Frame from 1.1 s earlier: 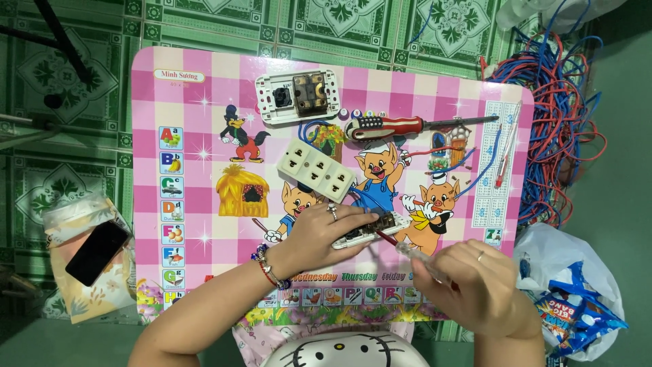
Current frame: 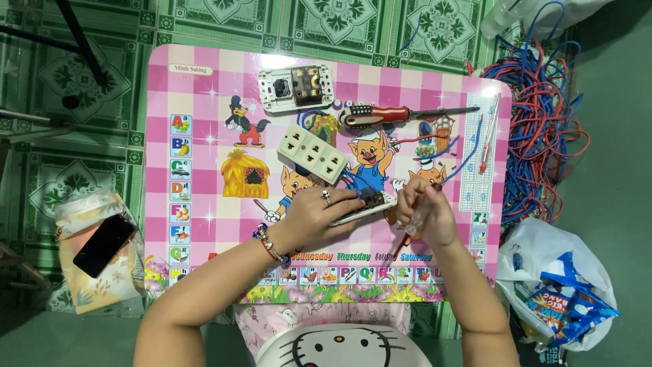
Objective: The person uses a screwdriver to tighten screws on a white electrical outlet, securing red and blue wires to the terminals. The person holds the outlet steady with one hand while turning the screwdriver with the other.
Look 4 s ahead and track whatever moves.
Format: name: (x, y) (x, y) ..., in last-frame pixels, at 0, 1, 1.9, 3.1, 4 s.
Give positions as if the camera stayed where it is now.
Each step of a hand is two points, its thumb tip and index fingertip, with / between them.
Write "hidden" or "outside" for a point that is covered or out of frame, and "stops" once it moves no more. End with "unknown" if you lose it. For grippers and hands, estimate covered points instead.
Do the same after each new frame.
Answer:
clear tester screwdriver with red cap: (416, 220) (442, 199) (423, 223) (409, 224) (410, 230)
right hand: (426, 186)/(411, 202) (443, 197)/(428, 196) (400, 218)/(408, 213) (384, 224)/(382, 219) (381, 221)/(378, 215)

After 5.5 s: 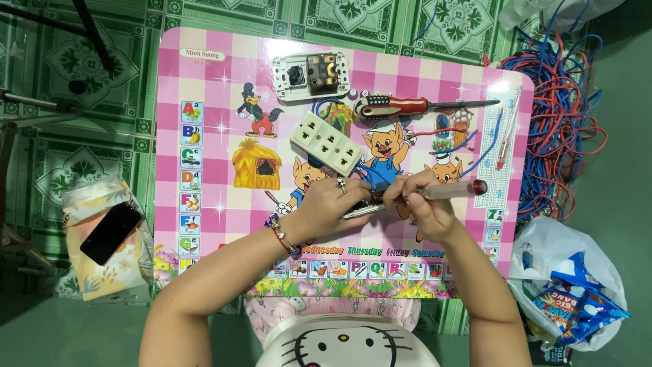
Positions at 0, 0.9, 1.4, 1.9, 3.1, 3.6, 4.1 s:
clear tester screwdriver with red cap: (440, 192) (442, 212) (438, 215) (432, 218) (424, 206) (419, 209) (418, 211)
right hand: (413, 194)/(403, 196) (408, 208)/(409, 202) (400, 210)/(402, 209) (406, 214)/(400, 210) (395, 209)/(413, 210) (394, 212)/(411, 212) (392, 216)/(409, 210)

